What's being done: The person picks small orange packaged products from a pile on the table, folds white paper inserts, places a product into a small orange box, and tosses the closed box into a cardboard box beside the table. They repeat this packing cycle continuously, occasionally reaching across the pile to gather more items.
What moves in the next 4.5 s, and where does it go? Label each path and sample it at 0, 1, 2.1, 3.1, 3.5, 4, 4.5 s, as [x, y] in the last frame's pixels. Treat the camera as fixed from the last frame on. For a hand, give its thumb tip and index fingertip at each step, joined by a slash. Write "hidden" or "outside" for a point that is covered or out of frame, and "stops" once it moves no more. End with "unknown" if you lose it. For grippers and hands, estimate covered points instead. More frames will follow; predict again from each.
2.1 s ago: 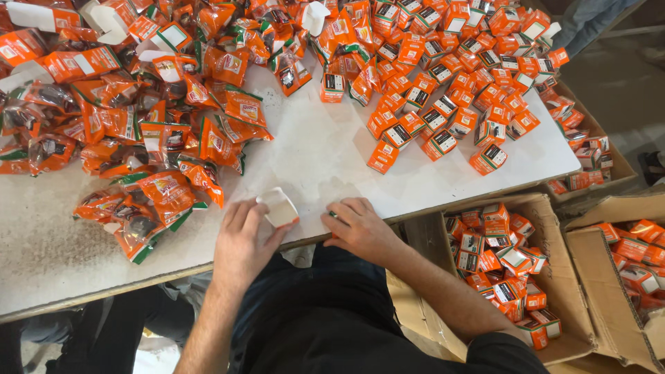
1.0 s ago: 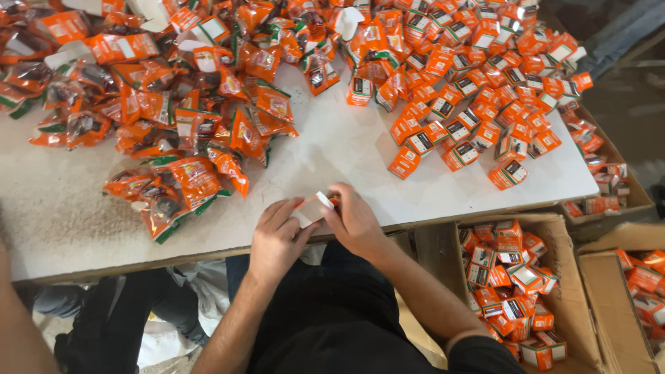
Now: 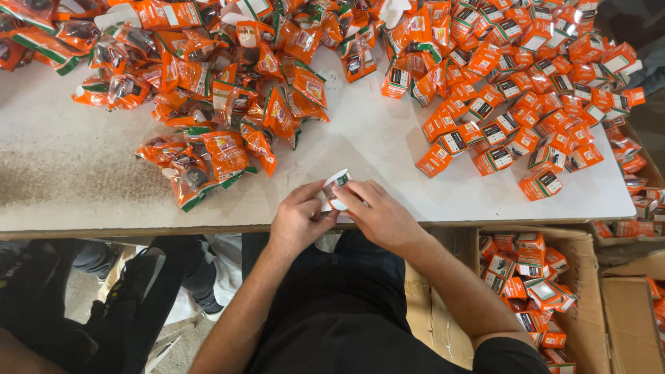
small orange carton: [334, 194] [337, 192] [337, 190] [336, 191] [334, 192] [422, 133] [422, 133]
orange and green product pouch: [259, 146] [259, 146] [259, 146] [259, 146] [259, 146] [259, 146] [318, 148]
left hand: [332, 214]/[313, 218] [332, 209]/[330, 189] [200, 223]/[208, 224] [188, 272]/[208, 281] [185, 273]/[211, 279] [247, 242]/[243, 243] [261, 285]/[263, 264]
right hand: [348, 216]/[337, 190] [341, 203]/[338, 184] [340, 194]/[340, 184] [339, 197]/[338, 181] [339, 211]/[331, 188] [316, 158]/[311, 137] [316, 157]/[309, 139]

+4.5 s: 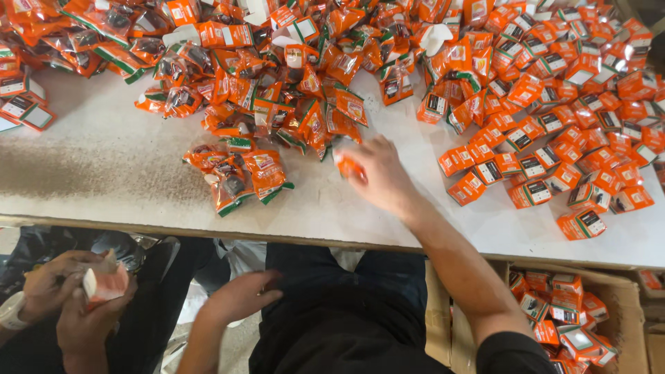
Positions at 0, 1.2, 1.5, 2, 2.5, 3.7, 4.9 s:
small orange carton: hidden [299, 9] [350, 194] [361, 217] [360, 203] [362, 212] [365, 208]
orange and green product pouch: [350, 166] [382, 197] [381, 201] [390, 218] [394, 213] [364, 214] hidden
left hand: [281, 294]/[284, 274] [283, 15]/outside [336, 193]/[349, 181] [347, 237]/[350, 224] [362, 222]/[360, 199] [359, 231]/[365, 199] [356, 229]/[366, 212]
right hand: [347, 175]/[342, 157] [376, 193]/[373, 191] [366, 203]/[378, 187] [378, 206]/[380, 204] [382, 214]/[396, 191] [367, 219]/[368, 202] [371, 223]/[371, 206]

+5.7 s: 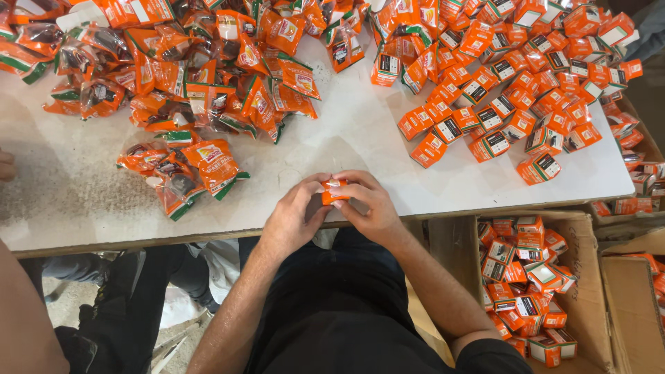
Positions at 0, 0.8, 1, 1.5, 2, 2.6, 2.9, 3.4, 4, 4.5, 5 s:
small orange carton: [334, 192] [341, 189] [342, 191] [403, 138] [403, 138] [403, 138] hidden hidden hidden hidden hidden
small orange carton: outside outside outside outside outside outside outside outside outside [322, 182] [325, 174]
small orange carton: outside outside outside outside outside [407, 118] [457, 99] hidden hidden hidden hidden
orange and green product pouch: [216, 166] [216, 166] [216, 166] [301, 166] [330, 191] [457, 167] [450, 175] [439, 188] [426, 189] [353, 184] [372, 184]
left hand: [328, 211]/[322, 186] [329, 214]/[332, 196] [333, 217]/[330, 207] [288, 198]/[296, 183] outside [409, 142]/[412, 101] [449, 161]/[469, 105] outside [265, 20]/outside [315, 206]/[314, 191] [328, 195]/[315, 161]
right hand: [337, 203]/[334, 191] [339, 201]/[336, 189] [344, 214]/[337, 200] [307, 194]/[305, 158] [333, 201]/[319, 182] [426, 171]/[454, 152] [442, 154]/[466, 128] [431, 186]/[436, 177] [409, 179]/[416, 181] [339, 175]/[342, 168] [356, 201]/[361, 169]

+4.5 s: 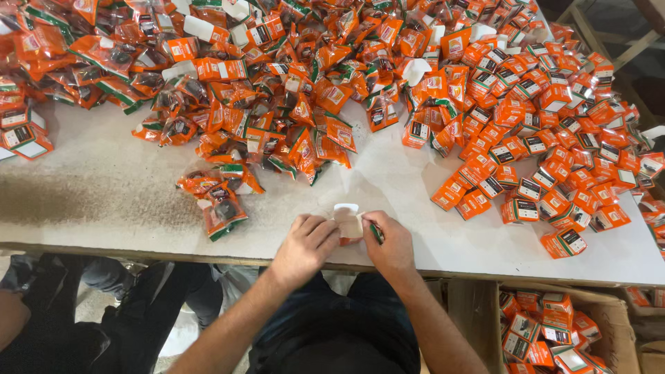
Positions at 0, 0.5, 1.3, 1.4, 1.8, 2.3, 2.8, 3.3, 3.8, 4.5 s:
small orange carton: [348, 225] [351, 219] [349, 222] [348, 221] [349, 219] [349, 216] [352, 229] [352, 227] [418, 187] [435, 155]
orange and green product pouch: [376, 232] [395, 233] [348, 227] [346, 225] [347, 223] hidden hidden hidden hidden hidden
left hand: [338, 246]/[340, 233] [351, 239]/[344, 206] [350, 241]/[346, 212] [349, 240]/[347, 210] [347, 241]/[343, 211] [344, 240]/[347, 223] [344, 242]/[337, 227] [347, 244]/[346, 228] [244, 206]/[212, 176] [237, 65]/[228, 34]
right hand: [364, 222]/[367, 215] [377, 249]/[385, 218] [359, 233]/[353, 216] [355, 223]/[352, 212] [351, 234]/[352, 214] [357, 236]/[355, 215] [351, 244]/[351, 221] [356, 240]/[351, 225] [407, 205]/[407, 187] [321, 174]/[321, 144]

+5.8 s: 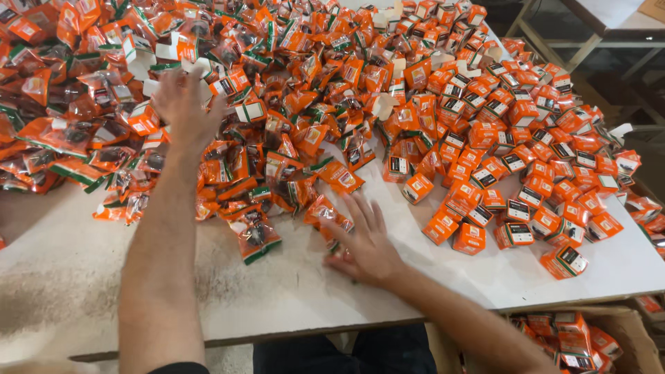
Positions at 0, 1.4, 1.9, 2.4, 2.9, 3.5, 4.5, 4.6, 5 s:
small orange carton: hidden hidden hidden hidden hidden hidden [324, 275] [331, 284] [338, 284]
left hand: [231, 87]/[203, 51] [262, 90]/[244, 58] [186, 150]/[168, 143] [228, 283]/[189, 248] [271, 238]/[224, 199] [268, 210]/[216, 181] [331, 298]/[315, 275] [335, 307]/[325, 286] [319, 305]/[326, 289]
right hand: [327, 263]/[325, 220] [284, 231]/[287, 187] [261, 278]/[237, 252] [274, 258]/[262, 227] [269, 246]/[264, 199] [273, 239]/[270, 201] [364, 272]/[368, 274] [358, 275]/[368, 277] [355, 270]/[356, 265]

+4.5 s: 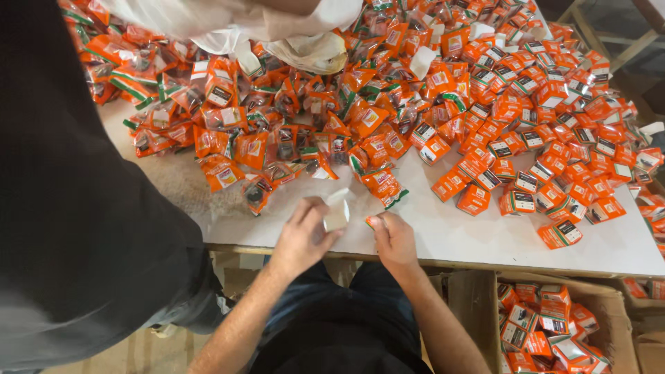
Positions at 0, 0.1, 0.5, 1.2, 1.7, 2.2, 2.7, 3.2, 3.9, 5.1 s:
small orange carton: [336, 212] [341, 220] [347, 223] [349, 216] [350, 219] [350, 221] [351, 218] [350, 224] [348, 223] hidden
orange and green product pouch: [375, 222] [384, 225] [380, 224] [387, 231] [355, 224] [349, 226] [352, 222] hidden hidden hidden
left hand: [339, 233]/[328, 210] [342, 241]/[336, 219] [327, 239]/[336, 224] [347, 236]/[345, 205] [349, 239]/[349, 209] [343, 242]/[345, 218] [344, 239]/[348, 224] [344, 237]/[340, 221] [340, 243]/[343, 231] [344, 121]/[348, 98]
right hand: [371, 220]/[374, 222] [365, 222]/[375, 225] [364, 214]/[365, 210] [375, 244]/[395, 210] [354, 233]/[355, 211] [348, 243]/[353, 221] [359, 230]/[362, 211] [354, 234]/[349, 218] [350, 241]/[347, 224] [350, 136]/[349, 104]

